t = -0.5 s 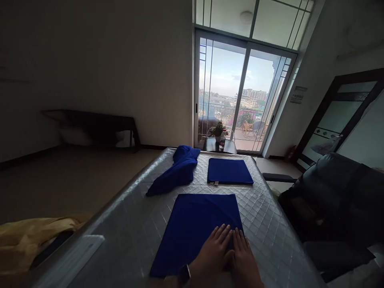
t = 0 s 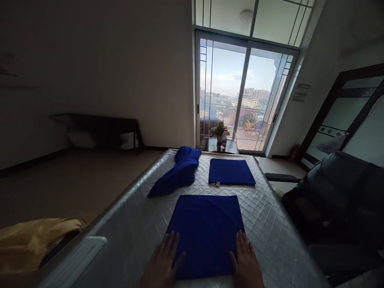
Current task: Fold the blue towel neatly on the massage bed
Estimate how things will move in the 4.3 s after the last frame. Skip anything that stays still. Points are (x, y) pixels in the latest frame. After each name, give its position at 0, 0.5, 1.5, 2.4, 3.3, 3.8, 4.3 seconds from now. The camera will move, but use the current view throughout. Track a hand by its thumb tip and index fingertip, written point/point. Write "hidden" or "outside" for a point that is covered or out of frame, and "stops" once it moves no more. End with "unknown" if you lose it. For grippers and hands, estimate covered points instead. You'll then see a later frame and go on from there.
left hand: (185, 251)/(186, 238) (200, 235)/(196, 221) (182, 227)/(177, 215) (216, 203)/(210, 197) (198, 205)/(195, 193) unknown
right hand: (231, 252)/(237, 234) (230, 231)/(234, 217) (229, 215)/(232, 205) (229, 209)/(232, 199) (227, 204)/(231, 196) stops

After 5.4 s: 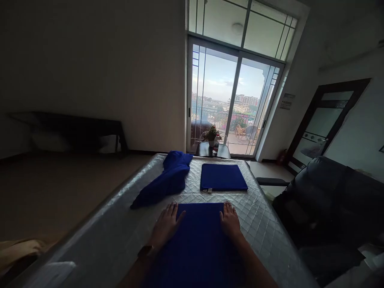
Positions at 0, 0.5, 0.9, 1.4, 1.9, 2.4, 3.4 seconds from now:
left hand: (184, 212)/(180, 204) (182, 213)/(179, 204) (187, 209)/(178, 203) (228, 216)/(225, 207) (188, 216)/(180, 205) (178, 212)/(174, 205) (170, 207)/(170, 205)
right hand: (222, 212)/(225, 203) (221, 213)/(224, 203) (221, 213)/(225, 203) (223, 214)/(224, 203) (221, 213)/(225, 203) (221, 212)/(225, 203) (229, 206)/(227, 201)

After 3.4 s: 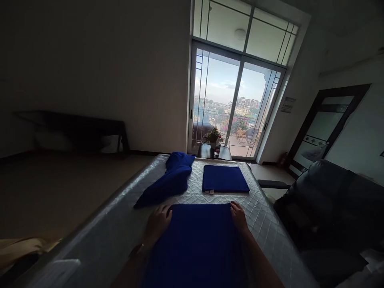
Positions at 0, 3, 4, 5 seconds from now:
left hand: (174, 207)/(174, 206) (176, 203)/(179, 202) (188, 209)/(184, 202) (219, 214)/(216, 205)

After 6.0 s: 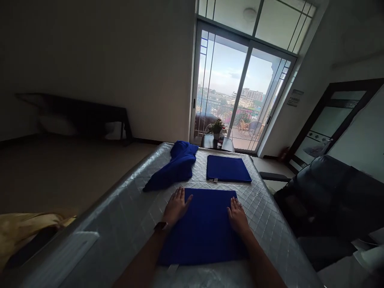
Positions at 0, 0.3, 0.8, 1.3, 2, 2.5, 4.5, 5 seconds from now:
left hand: (191, 197)/(185, 189) (191, 196)/(185, 188) (201, 201)/(194, 191) (237, 216)/(230, 205) (192, 216)/(184, 205) (242, 243)/(236, 222) (185, 258)/(177, 238) (225, 267)/(225, 242)
right hand: (228, 209)/(231, 199) (229, 210)/(231, 200) (229, 210)/(232, 200) (230, 211)/(232, 201) (230, 212)/(233, 202) (232, 227)/(232, 213) (235, 250)/(237, 231) (234, 251)/(235, 232)

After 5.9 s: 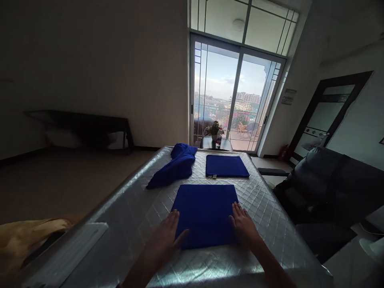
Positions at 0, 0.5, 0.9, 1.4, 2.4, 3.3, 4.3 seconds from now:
left hand: (188, 229)/(178, 215) (226, 221)/(225, 206) (184, 215)/(179, 205) (184, 213)/(181, 204) (191, 195)/(184, 192) (199, 196)/(194, 190) (194, 190)/(189, 185)
right hand: (230, 217)/(232, 205) (230, 213)/(232, 202) (229, 213)/(232, 202) (227, 200)/(231, 192) (228, 200)/(231, 193) (226, 191)/(228, 185) (227, 191)/(229, 185)

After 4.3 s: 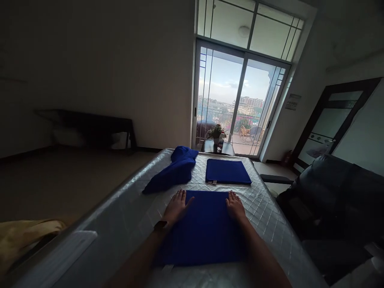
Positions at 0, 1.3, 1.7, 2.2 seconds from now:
left hand: (191, 198)/(187, 191) (216, 204)/(212, 196) (188, 202)/(183, 195) (211, 206)/(206, 197)
right hand: (227, 200)/(229, 192) (227, 206)/(230, 197) (227, 206)/(230, 197) (226, 218)/(230, 206)

